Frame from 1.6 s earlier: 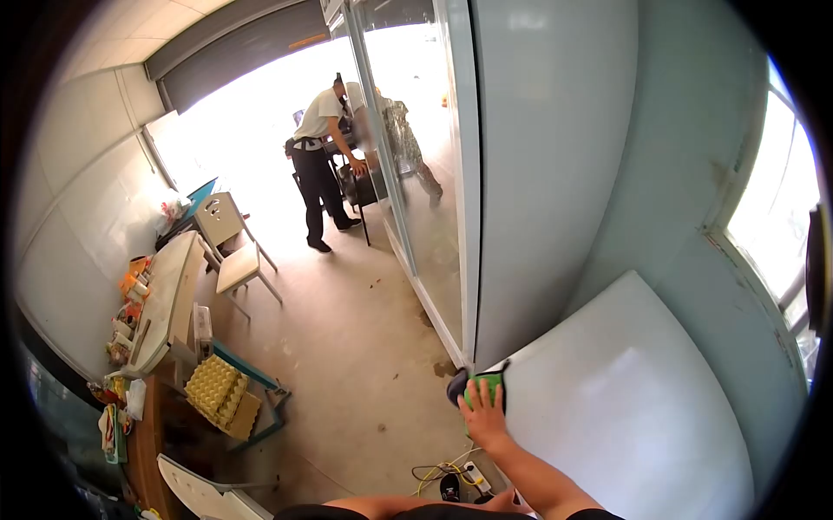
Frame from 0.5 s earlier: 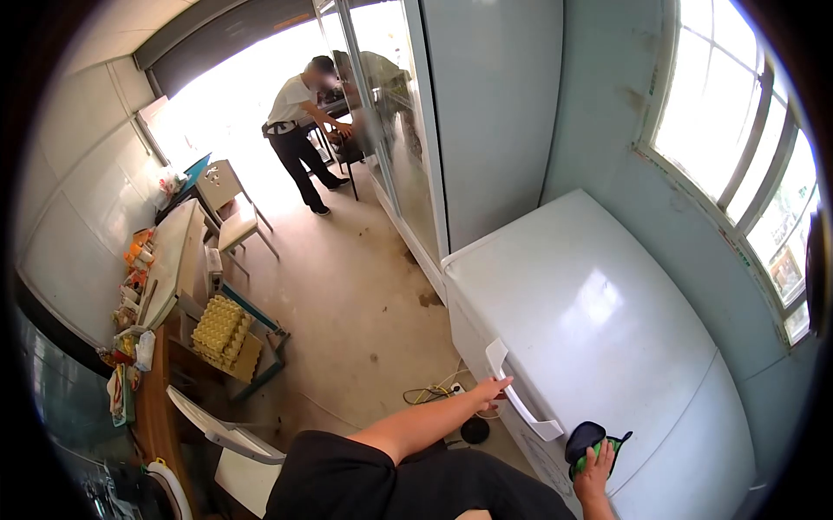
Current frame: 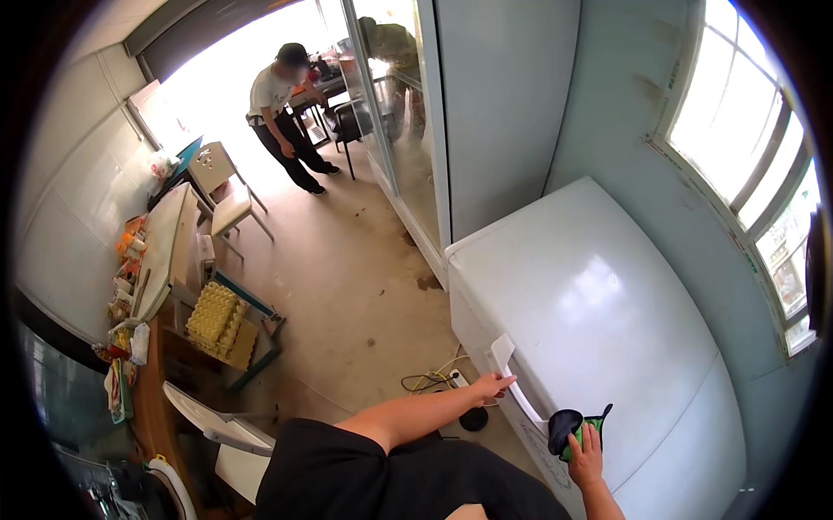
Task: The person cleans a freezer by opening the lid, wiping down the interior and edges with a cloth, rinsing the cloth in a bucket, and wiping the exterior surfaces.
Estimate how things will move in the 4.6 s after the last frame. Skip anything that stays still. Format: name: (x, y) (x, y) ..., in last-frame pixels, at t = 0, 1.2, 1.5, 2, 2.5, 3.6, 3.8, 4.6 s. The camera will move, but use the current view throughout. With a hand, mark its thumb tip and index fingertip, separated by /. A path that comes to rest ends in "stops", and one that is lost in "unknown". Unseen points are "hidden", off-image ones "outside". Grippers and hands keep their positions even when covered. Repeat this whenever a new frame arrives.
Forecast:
green and black cleaning cloth: (575, 433) (534, 426) (524, 385) (498, 356) (551, 370) (531, 375) (537, 382) (536, 443)
left hand: (516, 376)/(509, 384) (456, 370)/(456, 371) (436, 382)/(437, 379) (435, 377)/(436, 375) (461, 381)/(462, 381) (474, 426)/(475, 424) (476, 419)/(478, 416) (514, 423)/(522, 434)
right hand: (575, 453)/(571, 435) (537, 434)/(529, 419) (533, 390)/(538, 368) (500, 380)/(512, 350) (552, 397)/(539, 369) (533, 393)/(523, 379) (541, 403)/(534, 393) (542, 449)/(549, 429)

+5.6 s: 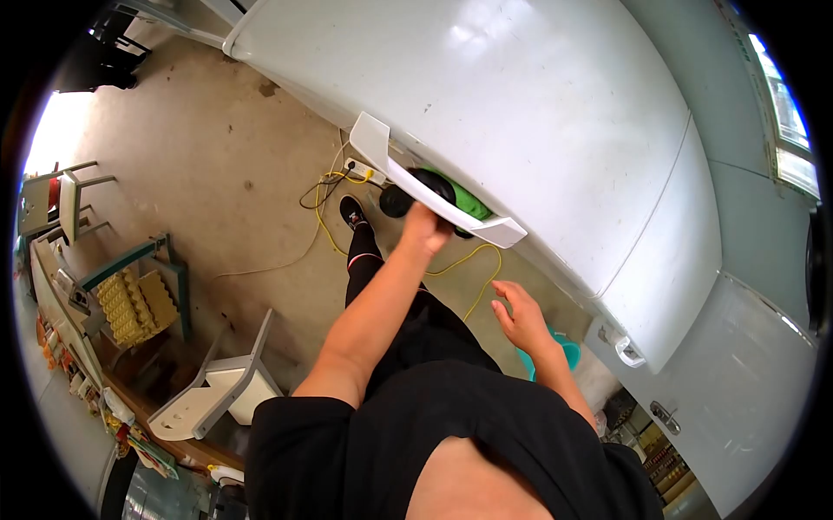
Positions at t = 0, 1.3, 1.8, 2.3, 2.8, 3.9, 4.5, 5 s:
green and black cleaning cloth: (445, 199) (307, 79) (279, 60) (302, 76) (385, 120) (315, 188) (295, 197) (258, 162)
large white freezer lid with handle: (508, 97) (508, 97) (508, 97) (508, 97) (478, 57) (473, 15) outside (494, 4)
left hand: (434, 185)/(442, 181) (315, 67)/(266, 61) (250, 43)/(227, 64) (277, 65)/(261, 70) (379, 107)/(387, 105) (288, 175)/(303, 165) (280, 184)/(285, 179) (248, 156)/(245, 144)
right hand: (496, 304)/(498, 283) (480, 144)/(498, 105) (477, 142)/(500, 104) (477, 144)/(498, 105) (417, 211)/(428, 187) (440, 210)/(448, 192) (439, 215)/(446, 209) (481, 211)/(495, 188)

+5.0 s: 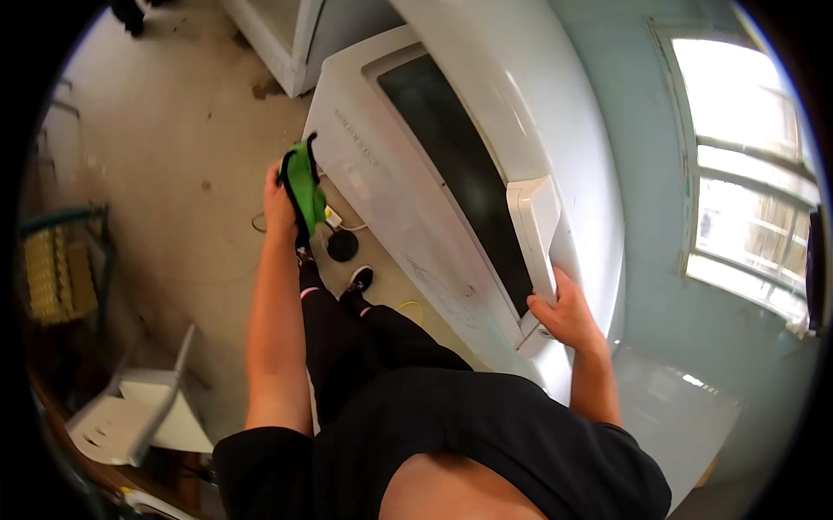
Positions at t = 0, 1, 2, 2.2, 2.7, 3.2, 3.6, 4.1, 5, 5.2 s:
green and black cleaning cloth: (302, 185) (405, 143) (360, 100) (349, 81) (414, 29) (489, 16) (503, 16) (396, 44) (480, 279) (491, 292)
large white freezer lid with handle: (547, 143) (572, 159) (571, 123) (563, 109) (606, 71) (633, 85) (628, 80) (650, 67) (704, 172) (689, 194)
left hand: (294, 174)/(294, 159) (430, 161)/(427, 131) (380, 103)/(368, 70) (369, 70)/(358, 42) (445, 35)/(449, 15) (511, 23)/(514, 10) (527, 18)/(527, 9) (409, 48)/(421, 26) (486, 309)/(504, 300) (494, 321)/(512, 316)
right hand: (533, 297)/(537, 283) (554, 301)/(558, 285) (566, 302)/(573, 286) (568, 304)/(577, 286) (647, 290)/(658, 291) (704, 295)/(721, 290) (713, 276)/(726, 294) (724, 278)/(736, 269) (727, 271)/(732, 264) (728, 286)/(731, 280)

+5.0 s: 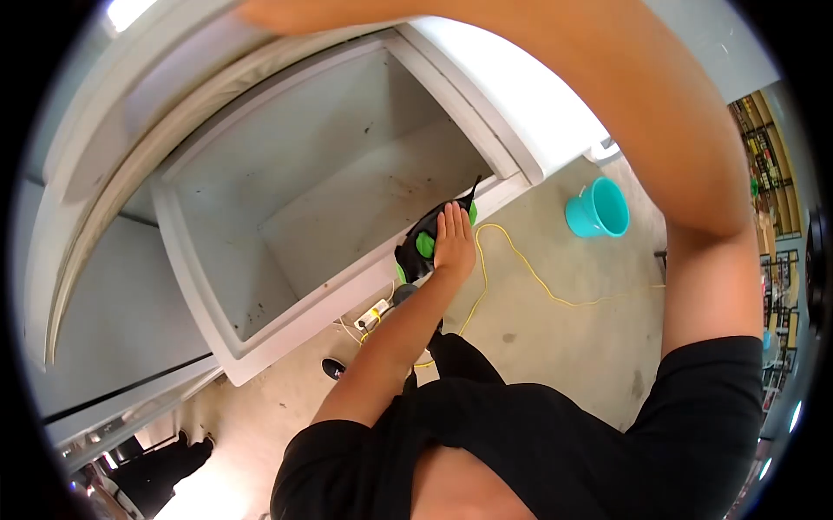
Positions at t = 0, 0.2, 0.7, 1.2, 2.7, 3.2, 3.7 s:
green and black cleaning cloth: (432, 239) (449, 226) (466, 252) (147, 26) hidden hidden (178, 163)
large white freezer lid with handle: (163, 104) (296, 65) outside outside hidden hidden (145, 53)
left hand: (467, 236)/(462, 211) (485, 225)/(485, 200) (465, 219)/(455, 212) unknown

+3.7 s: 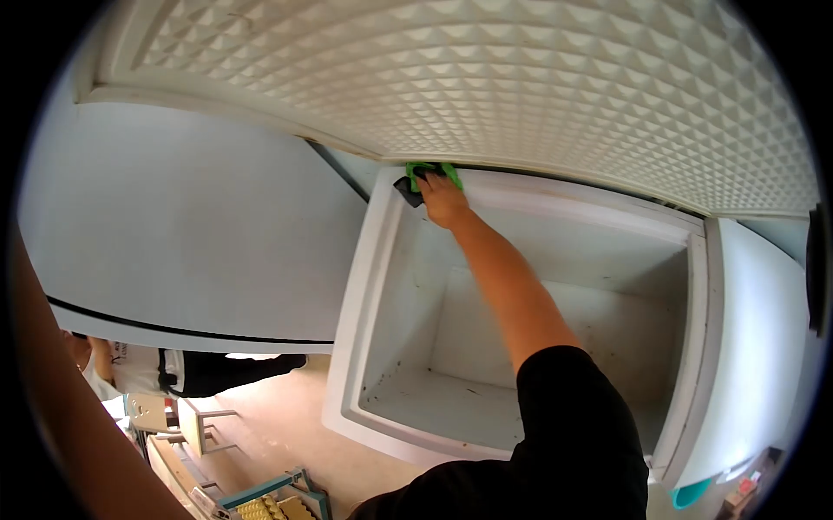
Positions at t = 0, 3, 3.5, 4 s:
green and black cleaning cloth: (427, 182) hidden hidden outside
large white freezer lid with handle: (482, 84) hidden hidden (651, 136)

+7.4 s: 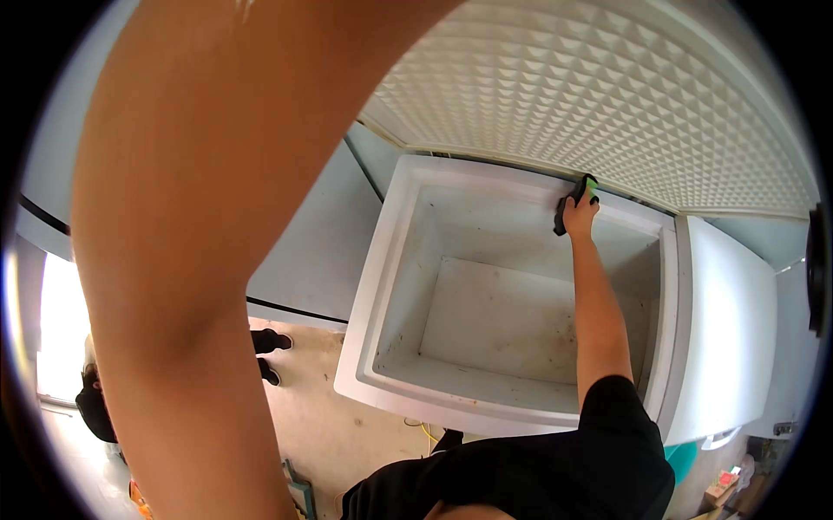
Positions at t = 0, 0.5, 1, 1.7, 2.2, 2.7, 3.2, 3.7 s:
green and black cleaning cloth: hidden (425, 172) (366, 346) (629, 476) (663, 396) (680, 245) (664, 242) (635, 439)
large white freezer lid with handle: hidden (563, 101) (666, 145) (712, 214) (718, 197) (660, 134) (671, 127) (749, 257)

